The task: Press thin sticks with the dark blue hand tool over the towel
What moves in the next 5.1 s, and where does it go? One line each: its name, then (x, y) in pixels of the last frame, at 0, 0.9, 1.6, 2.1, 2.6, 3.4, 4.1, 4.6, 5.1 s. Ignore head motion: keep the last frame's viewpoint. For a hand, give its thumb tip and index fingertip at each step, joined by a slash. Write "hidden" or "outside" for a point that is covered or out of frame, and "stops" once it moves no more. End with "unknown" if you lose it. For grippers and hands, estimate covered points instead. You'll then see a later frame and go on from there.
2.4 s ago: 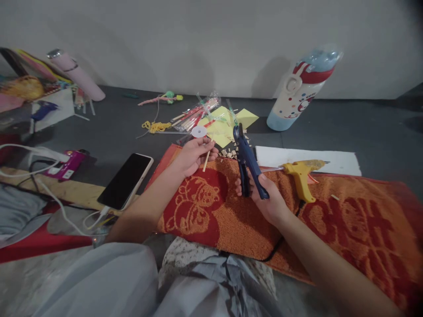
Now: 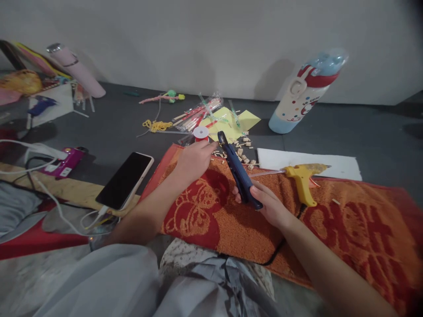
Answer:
dark blue plier-style hand tool: (237, 169) (235, 168) (237, 156) (236, 157) (237, 156) (242, 154) (241, 155) (238, 162) (243, 165)
thin wooden stick: (211, 144) (213, 143) (212, 140) (212, 141) (211, 139) (220, 134) (217, 136) (214, 143) (220, 142)
left hand: (209, 151)/(218, 147) (213, 149)/(217, 144) (256, 181)/(245, 170) (254, 180)/(241, 171) (254, 185)/(243, 169) (251, 181)/(253, 164) (255, 181)/(247, 171) (248, 167)/(239, 175) (220, 154)/(226, 151)
right hand: (250, 188)/(236, 192) (244, 189)/(234, 184) (245, 190)/(236, 168) (244, 188)/(234, 170) (242, 191)/(235, 170) (239, 191)/(237, 167) (239, 190)/(234, 172) (242, 180)/(231, 181) (246, 182)/(235, 181)

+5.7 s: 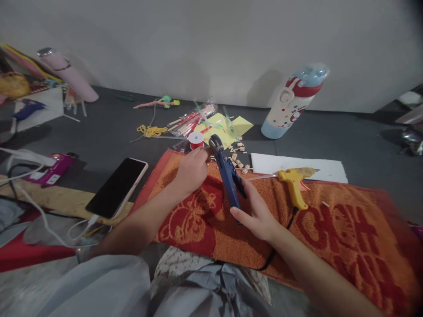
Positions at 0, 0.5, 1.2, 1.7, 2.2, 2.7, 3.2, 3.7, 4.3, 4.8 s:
dark blue plier-style hand tool: (226, 172) (226, 171) (225, 169) (225, 171) (232, 166) (232, 160) (231, 159) (230, 160) (230, 161) (234, 162)
left hand: (200, 159)/(211, 158) (204, 158)/(212, 162) (206, 155)/(206, 164) (207, 156)/(207, 163) (213, 156)/(211, 156) (250, 195)/(244, 174) (251, 193)/(244, 176) (250, 191)/(241, 174) (249, 188)/(238, 172) (243, 177)/(237, 181)
right hand: (229, 207)/(232, 176) (232, 208)/(235, 174) (233, 202)/(233, 174) (235, 199)/(231, 179) (239, 190)/(234, 172) (237, 196)/(232, 174) (236, 197)/(231, 175) (236, 196)/(231, 176) (236, 192)/(229, 174) (239, 191)/(228, 175)

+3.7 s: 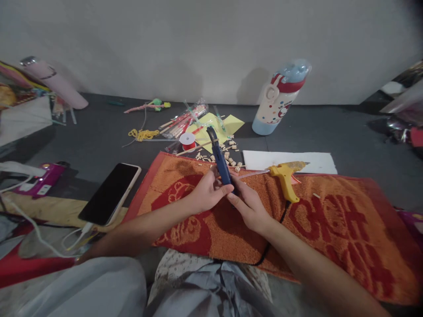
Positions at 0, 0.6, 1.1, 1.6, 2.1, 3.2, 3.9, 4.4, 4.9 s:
dark blue plier-style hand tool: (220, 159) (220, 161) (224, 161) (221, 165) (216, 170) (215, 175) (220, 172) (219, 169) (217, 169)
thin wooden stick: (196, 148) (196, 148) (197, 146) (198, 148) (192, 150) (188, 154) (197, 152) (195, 147) (192, 152)
left hand: (239, 188)/(231, 173) (239, 185)/(229, 171) (232, 176)/(228, 180) (198, 152)/(201, 146) (204, 156)/(206, 152) (199, 160)/(201, 152) (197, 158)/(195, 167) (204, 158)/(204, 158) (206, 157)/(205, 143)
right hand: (227, 194)/(223, 175) (227, 191)/(221, 174) (230, 189)/(220, 174) (223, 199)/(230, 170) (222, 205)/(228, 170) (225, 209)/(220, 177) (224, 201)/(227, 171) (225, 204)/(230, 168) (225, 206)/(228, 169)

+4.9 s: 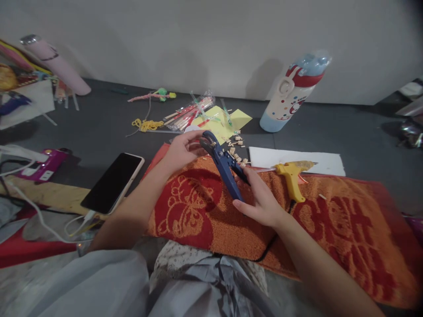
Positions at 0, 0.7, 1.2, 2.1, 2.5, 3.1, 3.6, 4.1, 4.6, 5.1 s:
left hand: (212, 151)/(211, 136) (206, 158)/(210, 143) (209, 150)/(207, 152) (209, 148)/(204, 157) (213, 147)/(207, 153) (208, 146)/(207, 149) (205, 146)/(207, 148) (208, 147)/(203, 155) (207, 151)/(199, 158) (208, 152)/(201, 156)
right hand: (230, 201)/(234, 164) (231, 209)/(231, 169) (230, 202)/(233, 166) (229, 206)/(233, 166) (233, 197)/(230, 168) (235, 193)/(231, 170) (234, 192)/(231, 169) (234, 192)/(230, 170) (232, 197)/(228, 172) (233, 195)/(227, 174)

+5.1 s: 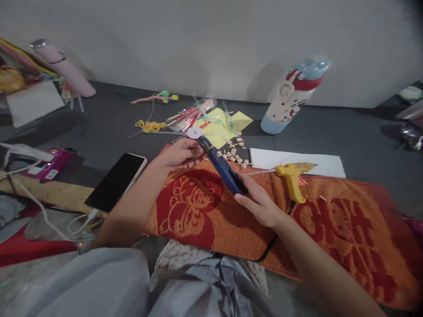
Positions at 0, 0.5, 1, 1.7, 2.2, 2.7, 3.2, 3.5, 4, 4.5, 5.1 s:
dark blue plier-style hand tool: (222, 167) (222, 167) (221, 168) (222, 167) (228, 162) (228, 152) (228, 155) (227, 155) (227, 156) (231, 159) (224, 161)
thin wooden stick: (196, 150) (196, 150) (195, 152) (196, 150) (200, 143) stops
left hand: (210, 153)/(203, 157) (210, 154)/(205, 158) (208, 157)/(201, 161) (209, 152)/(205, 158) (209, 142)/(205, 144) (244, 175)/(237, 171) (246, 176)/(234, 173) (245, 176)/(234, 173) (243, 174)/(233, 173) (229, 162)/(225, 171) (210, 147)/(212, 145)
right hand: (234, 195)/(229, 174) (233, 196)/(228, 175) (233, 199)/(229, 173) (234, 197)/(229, 176) (237, 185)/(234, 168) (237, 186)/(227, 170) (235, 185)/(225, 174) (234, 183)/(225, 174) (234, 182)/(224, 173) (238, 185)/(228, 167) (231, 195)/(234, 164)

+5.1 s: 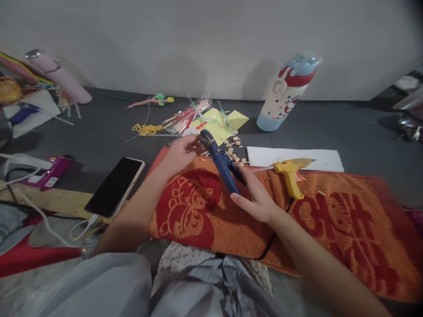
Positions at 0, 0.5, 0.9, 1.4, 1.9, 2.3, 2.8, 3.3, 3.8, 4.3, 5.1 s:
dark blue plier-style hand tool: (221, 161) (216, 169) (221, 167) (222, 164) stops
thin wooden stick: (196, 143) (188, 147) (194, 146) (195, 143) stops
left hand: (206, 148)/(208, 145) (202, 158)/(202, 145) (204, 150)/(201, 144) (204, 147)/(198, 146) (204, 146)/(198, 145) (203, 147)/(197, 147) (204, 146)/(197, 148) (203, 147)/(201, 146) (203, 146)/(201, 147) (201, 146)/(200, 147) (207, 145)/(198, 151)
right hand: (228, 194)/(231, 163) (231, 205)/(226, 171) (232, 198)/(230, 166) (232, 192)/(230, 167) (233, 188)/(229, 167) (233, 188)/(229, 166) (234, 188)/(228, 167) (234, 187)/(228, 167) (233, 186)/(227, 170) (232, 187)/(226, 172) (233, 189)/(229, 167)

